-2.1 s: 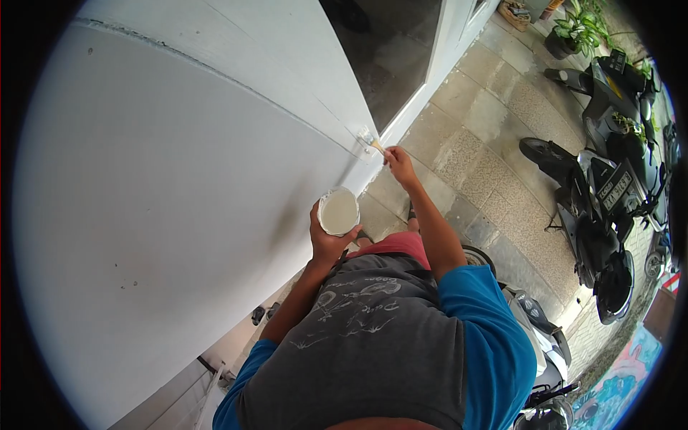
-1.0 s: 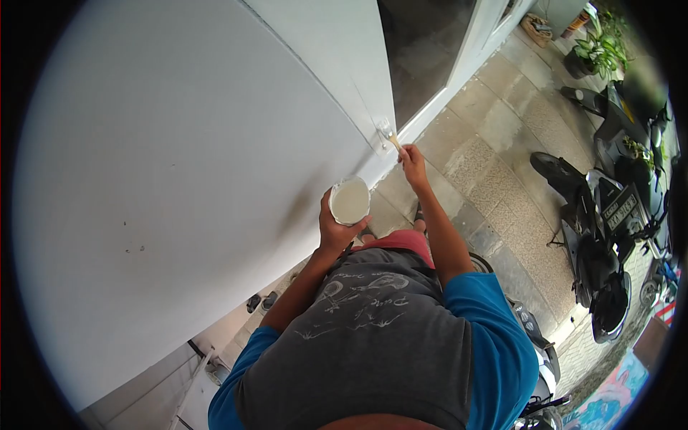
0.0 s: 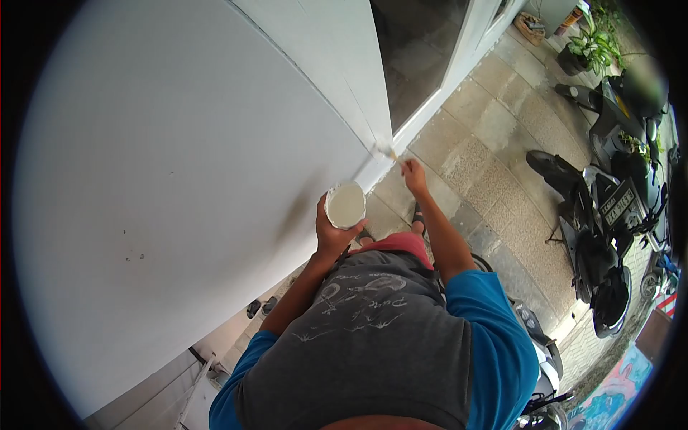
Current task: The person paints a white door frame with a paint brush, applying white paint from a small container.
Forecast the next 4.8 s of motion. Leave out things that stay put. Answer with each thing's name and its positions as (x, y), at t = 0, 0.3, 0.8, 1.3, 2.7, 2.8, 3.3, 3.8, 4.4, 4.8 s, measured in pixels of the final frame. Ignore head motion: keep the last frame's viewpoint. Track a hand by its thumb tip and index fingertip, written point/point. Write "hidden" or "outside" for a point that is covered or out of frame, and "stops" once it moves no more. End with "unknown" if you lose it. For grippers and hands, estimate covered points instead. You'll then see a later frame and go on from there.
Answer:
small white paint container: (345, 205) (345, 207) (349, 201) (344, 202) (375, 188) (376, 189) (374, 192) (372, 190) (372, 180) (374, 180)
paint brush with blue-tipped handle: (394, 158) (392, 150) (389, 129) (390, 124) (439, 190) (434, 204) (379, 190) (375, 190) (388, 186) (389, 188)
left hand: (365, 221)/(333, 191) (364, 225)/(332, 194) (370, 218)/(338, 187) (365, 219)/(331, 189) (392, 218)/(363, 167) (394, 217)/(363, 166) (394, 217)/(365, 166) (391, 216)/(363, 165) (388, 207)/(359, 160) (389, 206)/(361, 160)
right hand: (402, 163)/(403, 164) (399, 154)/(400, 157) (399, 136)/(395, 135) (406, 131)/(407, 135) (461, 194)/(469, 180) (450, 201)/(459, 186) (375, 198)/(383, 186) (373, 202)/(376, 187) (392, 184)/(400, 171) (387, 192)/(393, 180)

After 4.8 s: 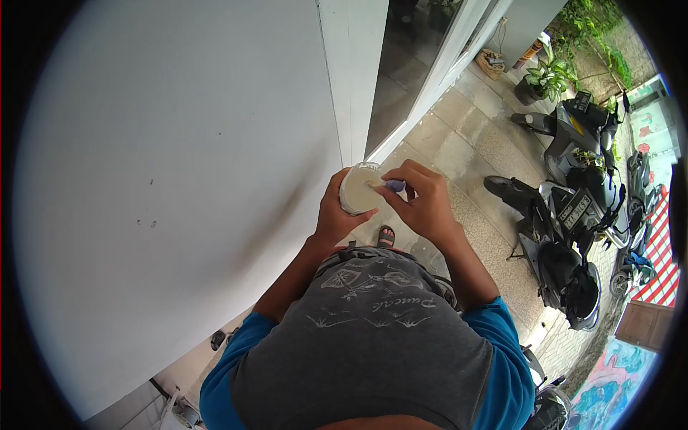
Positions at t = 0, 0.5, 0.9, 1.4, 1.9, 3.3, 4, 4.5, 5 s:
small white paint container: (363, 188) (362, 189) (363, 190) (362, 190) hidden (327, 216) (323, 217) stops
paint brush with blue-tipped handle: (386, 186) (383, 190) (385, 195) (386, 196) (391, 198) (370, 182) (371, 139) (364, 181) (372, 135)
right hand: (384, 190)/(389, 179) (381, 196)/(387, 185) (385, 198)/(391, 186) (388, 201)/(393, 190) (404, 204)/(408, 193) (376, 187)/(374, 191) (385, 147)/(380, 148) (369, 185)/(369, 188) (385, 146)/(381, 147)

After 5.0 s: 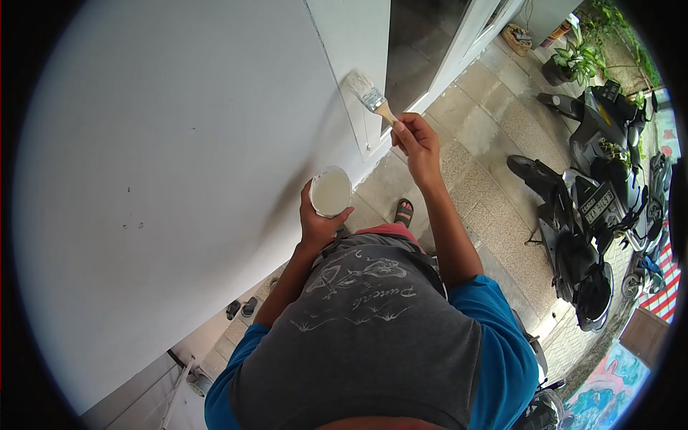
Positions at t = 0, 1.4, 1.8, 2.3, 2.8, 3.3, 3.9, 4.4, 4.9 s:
paint brush with blue-tipped handle: (384, 110) (378, 136) (373, 121) (376, 152) (375, 113) (378, 151) (374, 122) (378, 146) (373, 116)
right hand: (398, 123)/(393, 123) (388, 144)/(386, 149) (383, 131)/(379, 131) (381, 157)/(384, 158) (388, 125)/(386, 127) (384, 154)/(388, 157) (382, 133)/(380, 133) (382, 150)/(385, 152) (384, 125)/(382, 126)

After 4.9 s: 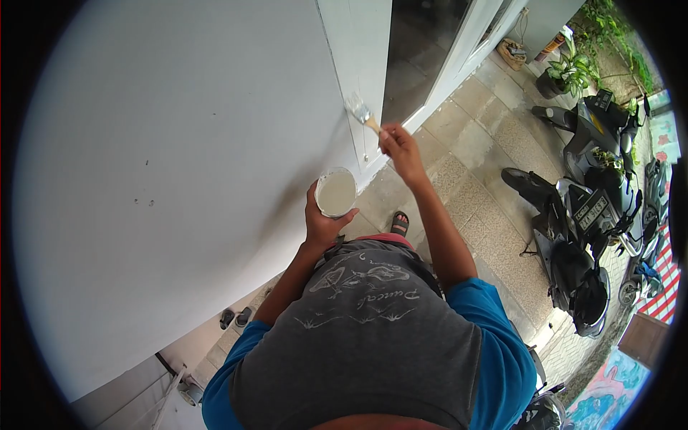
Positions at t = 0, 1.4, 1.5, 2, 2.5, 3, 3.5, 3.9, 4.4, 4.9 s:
paint brush with blue-tipped handle: (372, 124) (379, 161) (375, 156) (383, 100) (374, 162) (383, 96) (377, 166) (380, 114) (379, 170) (379, 113)
right hand: (382, 132)/(380, 133) (384, 163)/(387, 164) (382, 160)/(386, 162) (398, 114)/(393, 115) (380, 166)/(383, 168) (395, 114)/(391, 117) (381, 168)/(385, 171) (393, 129)/(390, 132) (381, 170)/(381, 175) (393, 127)/(389, 132)

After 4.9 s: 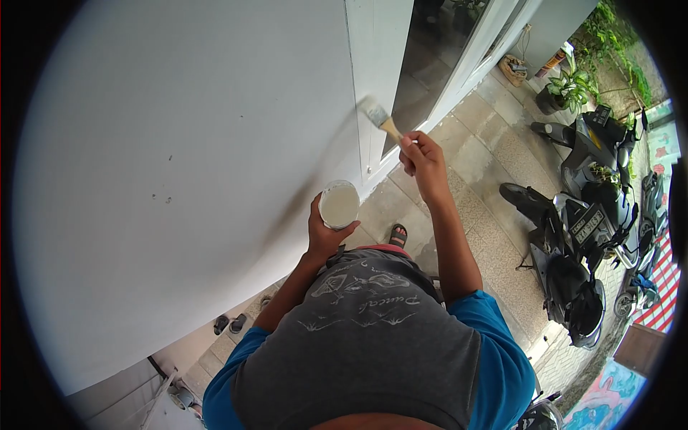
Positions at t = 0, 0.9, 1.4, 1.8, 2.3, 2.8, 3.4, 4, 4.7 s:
small white paint container: (339, 204) (339, 205) (337, 206) (337, 205) (339, 204) (355, 203) (373, 203) (437, 182) (499, 162)
paint brush with blue-tipped handle: (389, 127) (393, 129) (377, 158) (379, 159) (379, 150) (395, 189) (429, 190) (497, 184) (547, 166)
right hand: (402, 141)/(397, 146) (404, 144)/(400, 150) (383, 165)/(381, 168) (386, 164)/(386, 171) (385, 158)/(383, 161) (399, 193)/(400, 199) (427, 203)/(431, 201) (495, 197)/(496, 195) (549, 179)/(549, 178)

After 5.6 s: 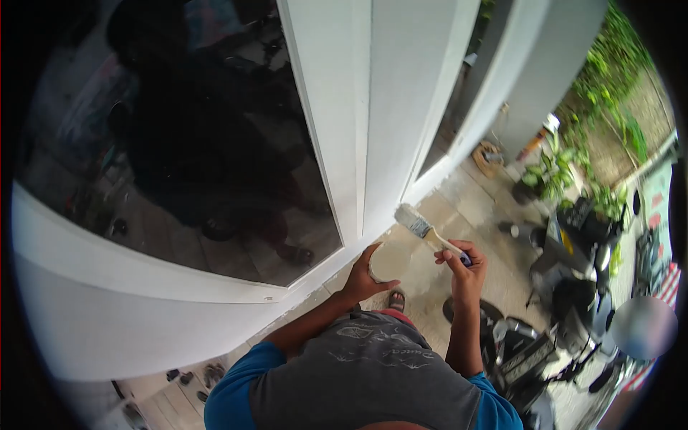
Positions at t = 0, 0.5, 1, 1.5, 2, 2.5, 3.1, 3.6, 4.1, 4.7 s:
small white paint container: (388, 263) (395, 250) (383, 261) (360, 282) (371, 279) (401, 246) (410, 220) (428, 214) stops
paint brush with blue-tipped handle: (433, 236) (440, 228) (429, 226) (393, 247) (394, 240) (436, 195) (472, 156) (463, 192) (457, 202) (457, 174)
left hand: (398, 284)/(384, 245) (414, 267)/(379, 241) (407, 274)/(371, 254) (387, 294)/(346, 276) (398, 286)/(354, 275) (427, 248)/(384, 246) (434, 224)/(388, 217) (449, 216)/(407, 205) stops
right hand: (445, 253)/(447, 244) (456, 222)/(449, 218) (450, 204)/(440, 209) (414, 223)/(408, 227) (412, 215)/(410, 214) (443, 170)/(437, 174) (476, 145)/(472, 141) (469, 197)/(464, 185) (462, 208)/(457, 198) (460, 174)/(455, 166)

